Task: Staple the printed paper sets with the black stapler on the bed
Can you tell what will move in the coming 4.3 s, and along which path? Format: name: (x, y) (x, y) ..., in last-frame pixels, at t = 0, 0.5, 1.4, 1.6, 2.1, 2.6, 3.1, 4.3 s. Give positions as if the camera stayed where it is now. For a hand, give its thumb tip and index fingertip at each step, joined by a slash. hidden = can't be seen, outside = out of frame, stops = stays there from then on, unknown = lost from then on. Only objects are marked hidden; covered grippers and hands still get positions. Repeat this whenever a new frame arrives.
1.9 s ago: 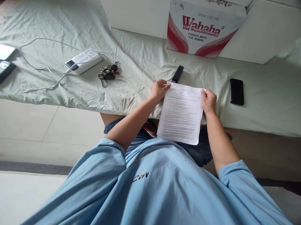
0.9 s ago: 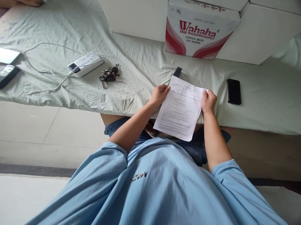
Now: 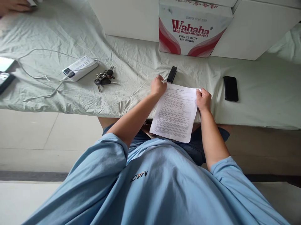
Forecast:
stack of printed paper sheets: (175, 112) (182, 112) (182, 110) (183, 112) (190, 112) (185, 102) (183, 103) (184, 106)
left hand: (165, 85)/(164, 82) (168, 84)/(167, 82) (167, 86)/(174, 79) (168, 86)/(176, 80) (167, 80)/(167, 78) (173, 95)/(170, 99) (166, 92)/(169, 91) (168, 93)/(172, 96)
right hand: (196, 89)/(200, 96) (196, 86)/(202, 92) (199, 87)/(202, 92) (198, 87)/(200, 92) (207, 94)/(209, 96) (204, 91)/(205, 92) (199, 96)/(200, 94) (202, 94)/(204, 97)

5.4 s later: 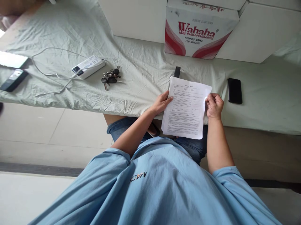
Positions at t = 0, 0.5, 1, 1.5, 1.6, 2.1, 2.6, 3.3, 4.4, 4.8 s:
stack of printed paper sheets: (186, 108) (185, 108) (184, 105) (184, 105) (184, 105) (186, 104) (185, 100) (204, 88) (193, 108) (196, 113)
left hand: (175, 96)/(173, 98) (173, 95)/(174, 97) (170, 93)/(174, 93) (170, 93)/(174, 92) (170, 93)/(174, 93) (176, 96)/(175, 101) (170, 91)/(173, 94) (167, 87)/(167, 82) (181, 101)/(172, 107) (183, 106)/(176, 108)
right hand: (208, 94)/(209, 97) (207, 95)/(208, 98) (204, 97)/(208, 90) (203, 96)/(203, 101) (203, 96)/(203, 101) (204, 96)/(204, 100) (206, 103)/(204, 109) (221, 108)/(226, 105) (211, 107)/(221, 96) (198, 92)/(198, 94)

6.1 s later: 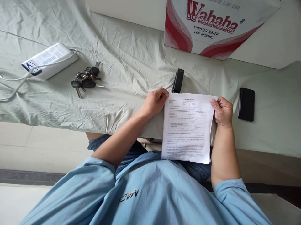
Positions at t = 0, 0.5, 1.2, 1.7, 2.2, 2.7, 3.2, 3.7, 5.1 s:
stack of printed paper sheets: (188, 128) (191, 127) (188, 126) (186, 126) (187, 126) (186, 127) (184, 126) (185, 127) (182, 126)
left hand: (166, 95)/(167, 98) (169, 98)/(170, 97) (168, 96)/(167, 97) (168, 96)/(167, 97) (168, 97)/(168, 97) (167, 96)/(169, 95) (166, 95)/(171, 94) (167, 94)/(170, 94) (164, 93)/(165, 90)
right hand: (210, 100)/(211, 104) (213, 98)/(214, 104) (211, 96)/(212, 99) (204, 97)/(208, 91) (208, 97)/(208, 96) (207, 97)/(204, 94) (203, 98)/(199, 94) (204, 98)/(201, 98) (202, 99)/(202, 96)

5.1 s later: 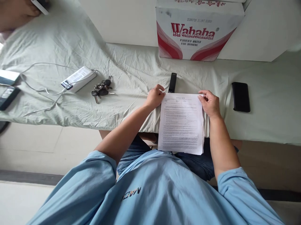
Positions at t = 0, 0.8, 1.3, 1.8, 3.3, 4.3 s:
stack of printed paper sheets: (182, 123) (184, 121) (184, 121) (185, 120) (187, 107) (182, 103)
right hand: (198, 97)/(197, 94) (200, 93)/(200, 92) (202, 95)/(200, 92) (204, 94)/(203, 92) (226, 103)/(221, 96) (197, 130)/(199, 133)

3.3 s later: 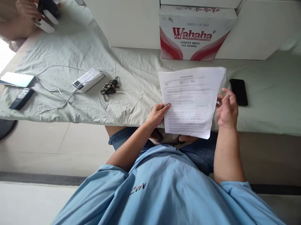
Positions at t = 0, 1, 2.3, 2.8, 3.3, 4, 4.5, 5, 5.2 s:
stack of printed paper sheets: (190, 102) (185, 98) (181, 91) (193, 81) (199, 98) (212, 96) (214, 97) (198, 111) (199, 119)
left hand: (172, 104)/(173, 109) (171, 104)/(172, 106) (166, 99)/(170, 103) (158, 98)/(158, 91) (167, 98)/(165, 103) (172, 99)/(172, 101) (176, 103)/(175, 104) (178, 108)/(173, 111) (185, 113)/(175, 116)
right hand: (225, 96)/(220, 91) (200, 123)/(202, 127) (203, 130)/(197, 122) (218, 110)/(218, 105) unknown

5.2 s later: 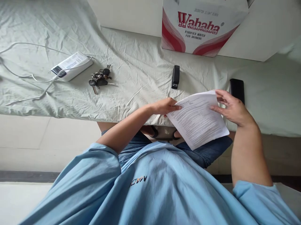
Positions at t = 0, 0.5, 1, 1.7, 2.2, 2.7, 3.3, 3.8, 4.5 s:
stack of printed paper sheets: (198, 119) (191, 119) (188, 113) (187, 112) (188, 113) (191, 111) (188, 104) stops
black stapler: (175, 77) (175, 77) (175, 77) (177, 75) (178, 74) (186, 70) stops
left hand: (185, 112)/(174, 114) (170, 94)/(169, 96) (165, 87)/(168, 84) (162, 85)/(172, 78) (167, 86)/(171, 79) (169, 79)/(165, 90) (174, 86)/(166, 90) (171, 83)/(166, 92) (173, 87)/(167, 93)
right hand: (207, 108)/(213, 93) (195, 91)/(199, 94) (199, 87)/(203, 91) (202, 83)/(203, 90) (201, 86)/(202, 90) (206, 82)/(204, 87) (205, 84)/(205, 85) (206, 82)/(206, 86) (205, 82)/(206, 88)

